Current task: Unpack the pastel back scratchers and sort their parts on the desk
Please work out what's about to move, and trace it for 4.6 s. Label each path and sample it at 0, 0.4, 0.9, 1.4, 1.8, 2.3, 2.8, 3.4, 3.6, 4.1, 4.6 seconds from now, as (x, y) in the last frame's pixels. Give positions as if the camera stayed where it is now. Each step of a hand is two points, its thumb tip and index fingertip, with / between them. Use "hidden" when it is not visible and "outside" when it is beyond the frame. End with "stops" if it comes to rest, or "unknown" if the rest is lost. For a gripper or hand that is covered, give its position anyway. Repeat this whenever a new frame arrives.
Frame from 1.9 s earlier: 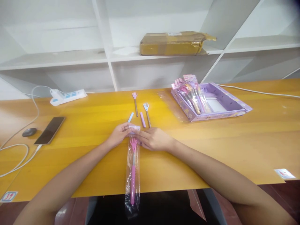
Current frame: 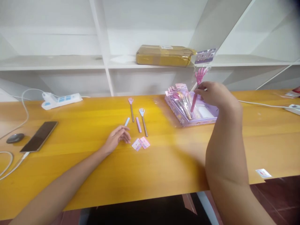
pink back scratcher in clear bag: (197, 89) (190, 100) (181, 108) (180, 108) (190, 97) (192, 101) stops
light blue handle grip: (127, 122) (127, 122) (127, 122) (127, 122) (127, 122) (127, 122) (127, 122) (126, 124) (126, 124) (124, 124) (121, 130)
left hand: (125, 129)/(128, 131) (125, 129)/(128, 132) (126, 130)/(129, 132) (127, 130)/(130, 133) (128, 131)/(130, 134) (128, 131)/(130, 134) (128, 131)/(130, 134) (123, 132)/(127, 129) (125, 133)/(129, 130) (124, 132)/(126, 132) (117, 138)/(117, 141)
right hand: (195, 92)/(197, 94) (189, 102)/(193, 103) (185, 106)/(188, 102) (180, 112)/(184, 112) (191, 102)/(192, 105) (190, 105)/(195, 108) unknown

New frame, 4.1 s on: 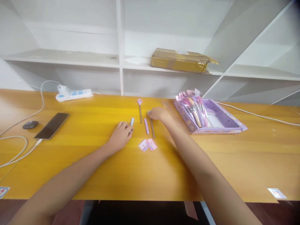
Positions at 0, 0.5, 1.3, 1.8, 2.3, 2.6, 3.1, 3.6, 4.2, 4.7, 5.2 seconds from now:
light blue handle grip: (132, 123) (129, 129) (140, 135) (139, 134) (136, 131) (135, 129) (133, 128) (133, 129) (135, 133) stops
blue claw on telescopic metal rod: (152, 126) (160, 126) (169, 128) (167, 128) (166, 126) (164, 125) (163, 126) (162, 126) (161, 130) (160, 133) (161, 133)
left hand: (131, 131)/(133, 131) (124, 136)/(123, 140) (136, 136)/(134, 141) (135, 136)/(135, 139) (134, 131)/(134, 131) (133, 130)/(134, 130) (132, 129)/(133, 129) (132, 130)/(133, 129) (134, 138)/(136, 131) (135, 141)/(139, 133) (134, 137)/(138, 132)
right hand: (146, 112)/(150, 114) (162, 112)/(164, 119) (178, 120)/(177, 121) (177, 120)/(176, 121) (174, 119)/(172, 123) (171, 120)/(172, 123) (169, 121)/(171, 124) (167, 123)/(169, 126) (162, 131)/(165, 130) (158, 138)/(162, 135) (157, 138)/(160, 135)

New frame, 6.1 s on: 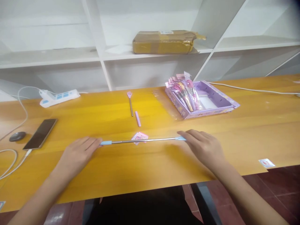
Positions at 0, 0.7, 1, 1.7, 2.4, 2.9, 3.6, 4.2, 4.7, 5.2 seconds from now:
light blue handle grip: (105, 143) (80, 153) (81, 153) (87, 159) (133, 163) (130, 161) (83, 162) (86, 162) (126, 157) (131, 162)
blue claw on telescopic metal rod: (149, 140) (158, 145) (156, 144) (156, 149) (148, 159) (148, 158) (161, 152) (160, 151) (154, 147) (147, 156)
left hand: (96, 147)/(101, 143) (74, 155)/(79, 152) (75, 157)/(81, 151) (81, 163)/(91, 156) (131, 166)/(133, 161) (125, 164)/(129, 159) (80, 167)/(84, 161) (82, 165)/(84, 162) (116, 161)/(121, 156) (131, 165)/(131, 162)
right hand: (188, 137)/(179, 133) (218, 142)/(216, 137) unknown

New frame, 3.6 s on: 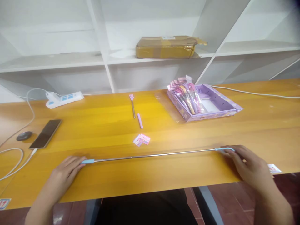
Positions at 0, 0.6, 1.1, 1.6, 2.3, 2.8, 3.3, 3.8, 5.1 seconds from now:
light blue handle grip: (87, 162) (89, 162) (129, 158) (133, 163) (116, 159) (102, 159) (106, 156) (113, 155) (123, 125)
blue claw on telescopic metal rod: (163, 154) (162, 153) (156, 149) (149, 157) (155, 151) (166, 150) (158, 146) (154, 146) (132, 112)
left hand: (83, 166)/(87, 160) (85, 165)/(87, 162) (119, 161)/(124, 156) (133, 166)/(133, 163) (115, 160)/(112, 165) (99, 158)/(93, 167) (104, 159)/(102, 162) (109, 159)/(110, 153) (122, 127)/(122, 124)
right hand: (227, 151)/(224, 152) (225, 147)/(225, 149) (181, 145)/(177, 144) (160, 154)/(159, 156) (184, 146)/(183, 148) (222, 141)/(220, 143) (209, 139)/(205, 140) (198, 140)/(191, 139) (171, 113)/(175, 111)

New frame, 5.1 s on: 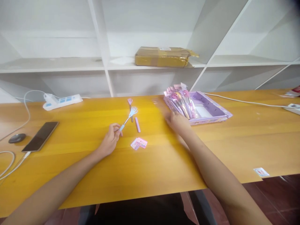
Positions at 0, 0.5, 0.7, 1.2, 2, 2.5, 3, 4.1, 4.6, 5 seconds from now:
light blue handle grip: (121, 128) (122, 128) (122, 127) (133, 138) (153, 135) (150, 134) (149, 135) (136, 143) (133, 140) (129, 143)
blue claw on telescopic metal rod: (130, 116) (130, 116) (130, 115) (140, 126) (163, 111) (138, 132) (137, 134) (115, 142) (108, 135) (107, 136)
clear plastic bag: (165, 110) (165, 110) (166, 111) (120, 120) (91, 133) (88, 128) (90, 127) (104, 140) (106, 135) (110, 137)
left hand: (120, 130)/(120, 128) (120, 130)/(118, 129) (121, 132)/(122, 131) (133, 145)/(136, 146) (127, 140)/(128, 144) (115, 127)/(115, 131) (118, 130)/(118, 132) (129, 142)/(129, 140) (126, 137)/(127, 137) (128, 141)/(130, 141)
right hand: (168, 117)/(172, 116) (173, 119)/(173, 119) (176, 115)/(173, 115) (137, 156)/(130, 157) (158, 121)/(154, 126) (146, 135)/(146, 136) (145, 136)/(145, 136) (139, 143)/(139, 148) (141, 141)/(141, 144) (140, 150)/(137, 145)

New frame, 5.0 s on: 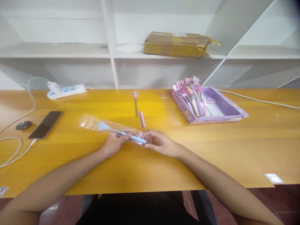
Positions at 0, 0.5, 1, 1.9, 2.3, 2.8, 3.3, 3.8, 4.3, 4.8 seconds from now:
light blue handle grip: (134, 137) (129, 139) (128, 135) (133, 144) (134, 143) (134, 144) (134, 142) (134, 144) (141, 168) (147, 193)
blue claw on telescopic metal rod: (110, 129) (105, 128) (108, 121) (114, 124) (116, 123) (117, 122) (117, 121) (118, 121) (137, 134) (149, 160)
clear plastic bag: (114, 130) (112, 131) (116, 127) (117, 128) (120, 128) (120, 126) (120, 127) (121, 127) (137, 143) (148, 168)
left hand: (133, 135)/(134, 136) (136, 141)/(138, 140) (133, 135)/(134, 136) (140, 155)/(139, 150) (142, 156)/(139, 149) (141, 154)/(139, 152) (141, 152)/(139, 149) (140, 153)/(140, 151) (142, 178)/(144, 173) (140, 184)/(136, 180)
right hand: (144, 145)/(142, 140) (143, 144)/(144, 142) (146, 144)/(144, 144) (140, 148)/(139, 139) (140, 146)/(140, 140) (140, 146)/(139, 143) (141, 143)/(142, 144) (139, 147)/(148, 150) (148, 180)/(151, 182) (140, 170)/(145, 170)

